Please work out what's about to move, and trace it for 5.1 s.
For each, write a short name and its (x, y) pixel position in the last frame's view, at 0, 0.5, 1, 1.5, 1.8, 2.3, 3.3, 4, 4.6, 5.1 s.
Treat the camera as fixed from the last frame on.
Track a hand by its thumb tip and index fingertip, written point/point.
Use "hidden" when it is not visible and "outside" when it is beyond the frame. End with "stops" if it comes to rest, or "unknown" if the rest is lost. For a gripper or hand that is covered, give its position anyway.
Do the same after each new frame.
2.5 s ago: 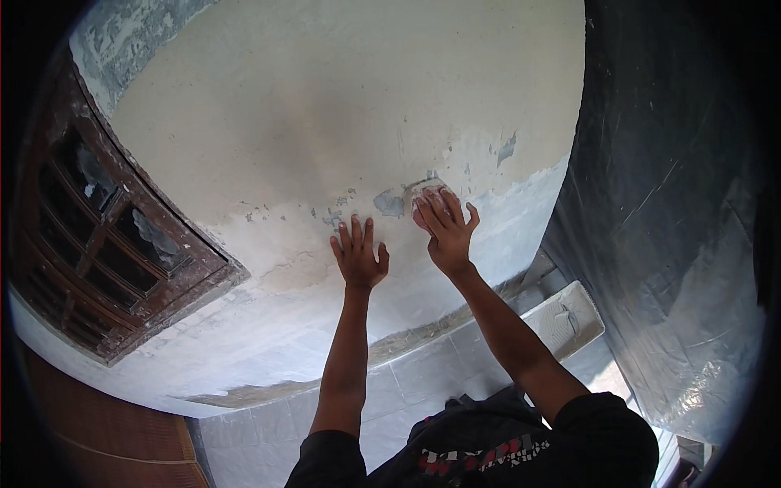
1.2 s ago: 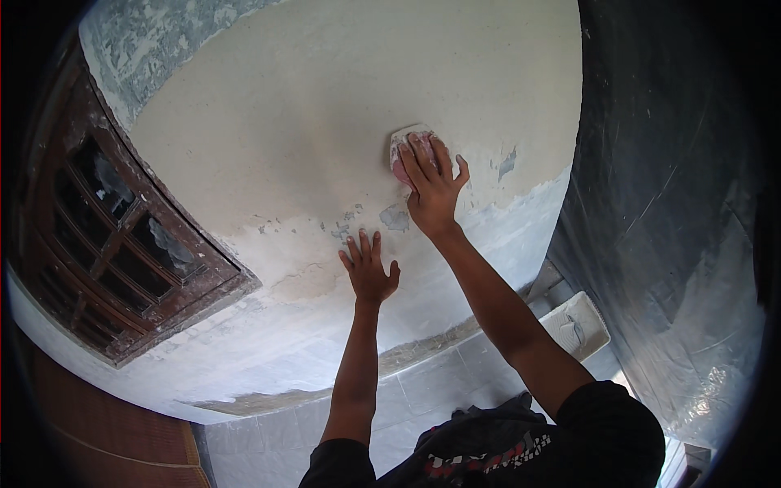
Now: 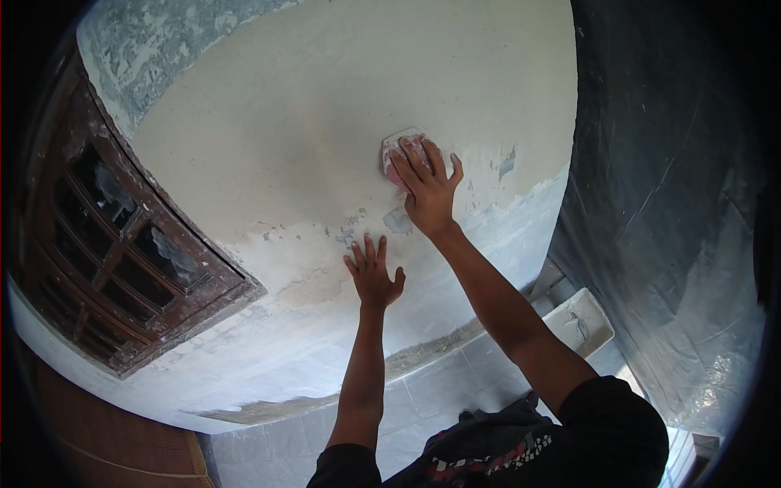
red plastic putty scraper: (403, 155) (436, 155) (451, 211) (451, 256) (454, 149) (509, 319) (579, 366) (580, 380) (588, 373) (588, 371)
right hand: (416, 180)/(394, 155) (447, 182)/(427, 151) (461, 231)/(446, 209) (460, 274)/(445, 254) (459, 180)/(450, 146) (507, 320)/(504, 314) (585, 372)/(576, 369) (588, 384)/(578, 382) (593, 382)/(584, 373) (595, 370)/(592, 372)

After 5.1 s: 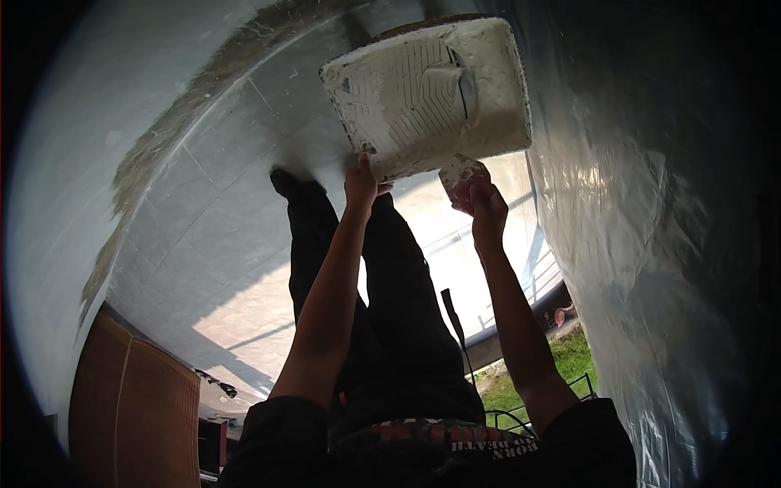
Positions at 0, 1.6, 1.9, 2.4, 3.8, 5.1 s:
red plastic putty scraper: (461, 178) (444, 212) (491, 158) (473, 113) (430, 134) hidden
left hand: (364, 150)/(374, 165) (366, 151)/(373, 167) (362, 154)/(369, 169) (363, 155)/(370, 164) (368, 149)/(363, 150) unknown
right hand: (475, 188)/(467, 182) (457, 227)/(448, 202) (491, 191)/(491, 161) (476, 131)/(471, 114) (434, 134)/(430, 122) unknown

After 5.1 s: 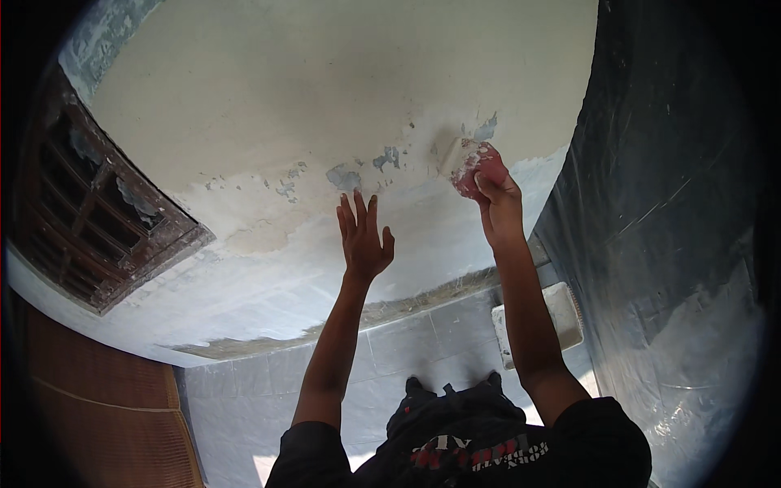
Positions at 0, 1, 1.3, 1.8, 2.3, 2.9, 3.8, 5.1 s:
red plastic putty scraper: (472, 167) (425, 120) (405, 163) (392, 159) (414, 158) (430, 134) (407, 188) (459, 112)
left hand: (385, 228)/(374, 196) (348, 215)/(354, 194) (343, 216)/(349, 195) (344, 217)/(349, 195) (344, 217)/(350, 196) (345, 215)/(350, 195) (344, 217)/(347, 196) (351, 215)/(355, 194)
right hand: (480, 174)/(478, 155) (431, 156)/(420, 120) (418, 187)/(408, 156) (405, 183)/(392, 153) (428, 185)/(419, 152) (433, 166)/(428, 130) (419, 206)/(412, 178) (455, 147)/(454, 113)

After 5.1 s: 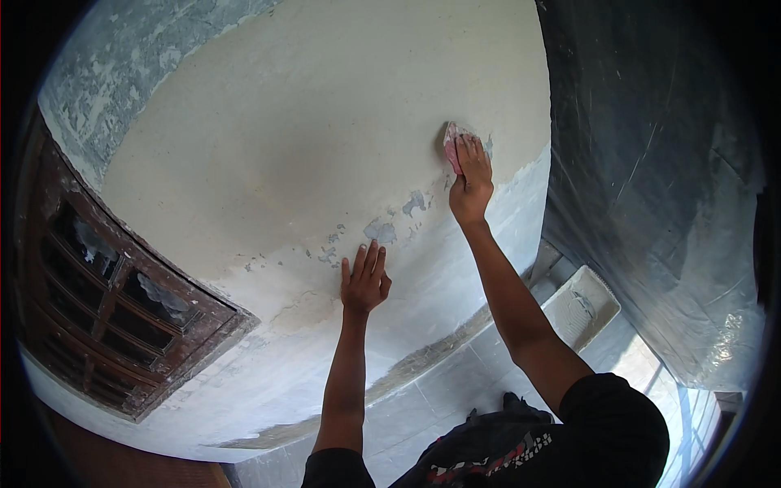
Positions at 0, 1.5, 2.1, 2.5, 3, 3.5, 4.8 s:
red plastic putty scraper: (454, 146) (437, 233) (439, 228) (428, 217) (466, 192) (431, 256) (588, 345)
left hand: (381, 271)/(380, 249) (374, 274)/(372, 254) (376, 274)/(374, 253) (376, 272)/(375, 250) (379, 271)/(379, 249) (380, 274)/(380, 250) (560, 366)/(552, 376)
right hand: (459, 178)/(452, 148) (454, 250)/(438, 231) (454, 243)/(439, 223) (436, 238)/(425, 217) (476, 198)/(472, 184) (448, 272)/(442, 255) (596, 348)/(589, 343)

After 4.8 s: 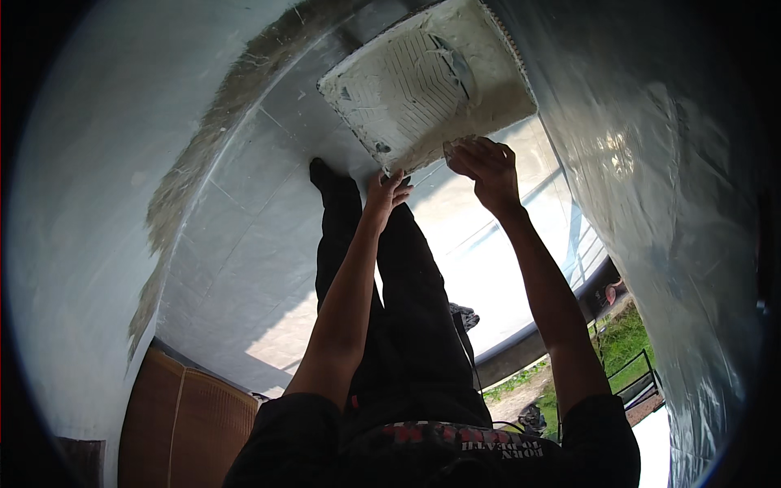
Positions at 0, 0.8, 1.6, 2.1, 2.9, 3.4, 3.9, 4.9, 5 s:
red plastic putty scraper: (458, 154) (459, 166) (471, 170) (477, 147) (449, 206) (472, 167) (476, 138) (411, 93) (407, 101)
left hand: (400, 168)/(390, 170) (382, 163)/(404, 173) (382, 164)/(406, 176) (383, 163)/(406, 177) (374, 164)/(399, 177) (378, 161)/(403, 176) (381, 159)/(402, 171) (389, 158)/(397, 163) (387, 159)/(395, 167)
right hand: (474, 164)/(459, 152) (473, 182)/(454, 165) (472, 177)/(470, 166) (490, 170)/(483, 141) (459, 219)/(452, 200) (475, 175)/(473, 167) (481, 137)/(482, 134) (425, 103)/(408, 84) (423, 112)/(402, 93)

